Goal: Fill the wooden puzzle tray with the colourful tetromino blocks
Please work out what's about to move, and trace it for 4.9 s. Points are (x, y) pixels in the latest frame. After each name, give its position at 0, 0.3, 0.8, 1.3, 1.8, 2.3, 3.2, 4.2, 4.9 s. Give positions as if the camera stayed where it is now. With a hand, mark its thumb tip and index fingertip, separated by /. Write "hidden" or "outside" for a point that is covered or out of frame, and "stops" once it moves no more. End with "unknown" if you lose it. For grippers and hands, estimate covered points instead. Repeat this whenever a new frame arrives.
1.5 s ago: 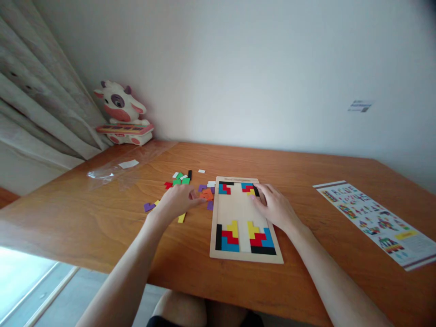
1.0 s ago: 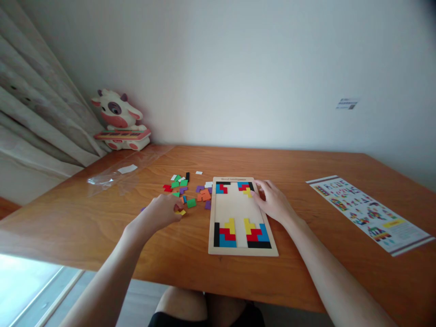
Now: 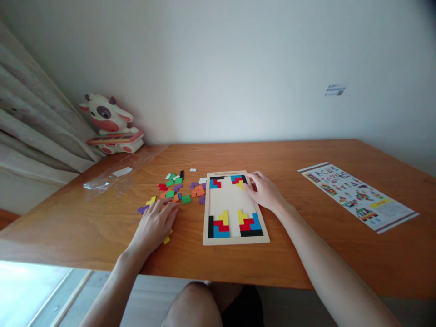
yellow puzzle block: (167, 239) (173, 226) (178, 228) (180, 224) (199, 195) (227, 193) (228, 184) (230, 184) (221, 180)
left hand: (175, 211)/(178, 207) (173, 224)/(171, 220) (172, 229)/(169, 230) (182, 230)/(177, 224) (203, 198)/(198, 199) (224, 188)/(228, 192) (225, 184)/(224, 181) (209, 182)/(213, 179) (210, 185)/(213, 183)
right hand: (245, 184)/(244, 177) (247, 179)/(246, 176) (248, 177)/(248, 174) (248, 178)/(247, 175) (245, 177)/(244, 175) (233, 180)/(228, 183) (232, 180)/(233, 183) (233, 186)/(230, 182) (220, 183)/(220, 185)

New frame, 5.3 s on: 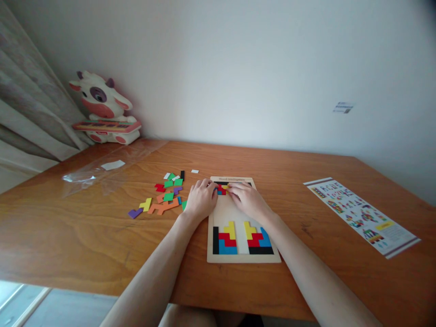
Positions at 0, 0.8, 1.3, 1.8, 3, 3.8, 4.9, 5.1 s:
yellow puzzle block: (225, 187) (226, 189) (226, 189) (239, 176) (246, 173) (251, 172) (227, 185) (225, 186)
right hand: (231, 192)/(223, 193) (233, 192)/(226, 189) (232, 192)/(225, 190) (243, 181)/(239, 178) (250, 176)/(248, 174) (253, 175)/(254, 174) (233, 188)/(225, 187) (230, 190)/(223, 193)

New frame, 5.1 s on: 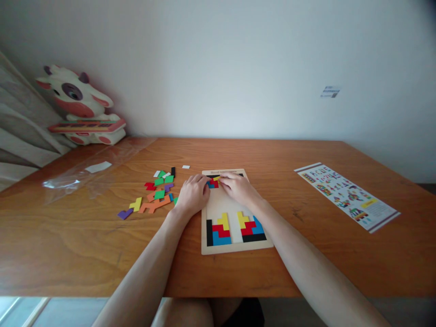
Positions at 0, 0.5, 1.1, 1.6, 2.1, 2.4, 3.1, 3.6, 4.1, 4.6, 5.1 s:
yellow puzzle block: (217, 179) (219, 180) (222, 180) (220, 180) (222, 184) (222, 184) (224, 185) stops
left hand: (206, 185)/(212, 181) (205, 185)/(213, 181) (214, 190)/(222, 184) (212, 188)/(218, 177) (213, 188)/(218, 179) (213, 188)/(218, 178) (211, 187)/(214, 175) (211, 187)/(214, 177) (210, 187)/(213, 177) (205, 184)/(211, 175) (204, 183)/(211, 176)
right hand: (221, 183)/(215, 186) (235, 175)/(226, 168) (244, 171)/(238, 168) (228, 181)/(219, 177) (223, 187)/(221, 184) (225, 186)/(221, 182) (222, 188)/(221, 182) (224, 191)/(222, 179) (250, 164)/(248, 160) (243, 170)/(241, 166) (245, 177)/(235, 167)

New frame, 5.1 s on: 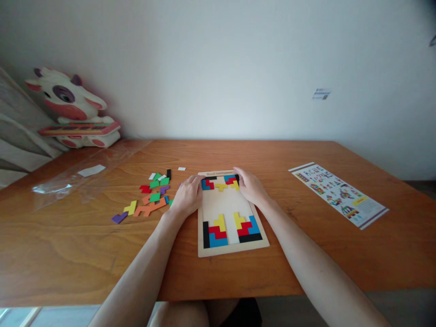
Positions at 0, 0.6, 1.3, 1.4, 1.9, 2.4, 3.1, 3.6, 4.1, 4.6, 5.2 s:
yellow puzzle block: (220, 187) (220, 187) (220, 191) (221, 192) (225, 191) (227, 180) (225, 187) (219, 181) (219, 183) (218, 183) (217, 188)
left hand: (200, 185)/(206, 178) (200, 181)/(205, 178) (203, 186)/(208, 179) (203, 186)/(208, 179) (203, 187)/(209, 180) (204, 187)/(209, 182) (219, 190)/(222, 187) (217, 189)/(215, 175) (218, 190)/(215, 176) (219, 190)/(216, 174) (217, 195)/(216, 181)
right hand: (241, 178)/(231, 169) (237, 174)/(235, 177) (221, 186)/(224, 184) (219, 190)/(223, 185) (218, 194)/(222, 190) (219, 184)/(222, 186) (215, 192)/(218, 193) (221, 183)/(218, 180) (221, 184)/(219, 180) (221, 184)/(219, 181) (228, 210)/(232, 206)

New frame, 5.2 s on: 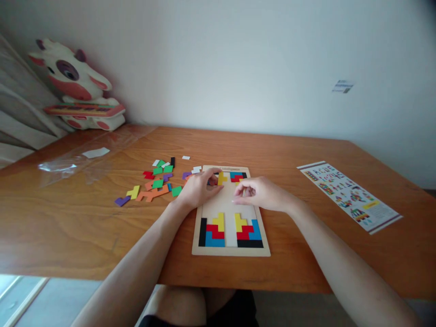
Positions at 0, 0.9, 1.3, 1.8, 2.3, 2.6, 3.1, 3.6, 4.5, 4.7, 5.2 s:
yellow puzzle block: (221, 179) (222, 179) (215, 171) (198, 159) (211, 164) (215, 167) (220, 174) (230, 166) (224, 176) stops
left hand: (220, 186)/(221, 172) (221, 187)/(221, 173) (215, 178)/(213, 165) (204, 164)/(196, 153) (210, 166)/(208, 160) (214, 168)/(210, 165) (217, 168)/(215, 170) (214, 169)/(214, 169) (212, 176)/(216, 175) (215, 178)/(218, 178) (219, 182)/(219, 177)
right hand: (232, 202)/(235, 198) (229, 210)/(231, 212) (259, 164)/(253, 171) (267, 163)/(264, 167) (266, 165)/(263, 167) (262, 165)/(260, 168) (227, 178)/(221, 171) (235, 168)/(232, 164) (228, 176)/(224, 173) (227, 177)/(222, 176) (233, 171)/(228, 168)

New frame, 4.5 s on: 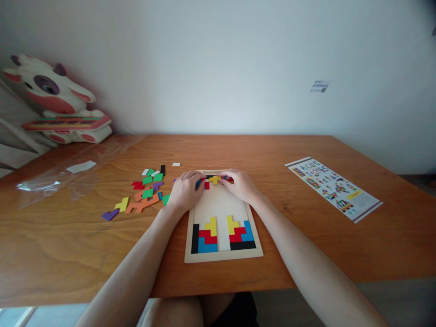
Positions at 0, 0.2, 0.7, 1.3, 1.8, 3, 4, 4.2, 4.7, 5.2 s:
right hand: (219, 180)/(215, 177) (218, 181)/(213, 180) (223, 174)/(219, 171) (242, 161)/(240, 162) stops

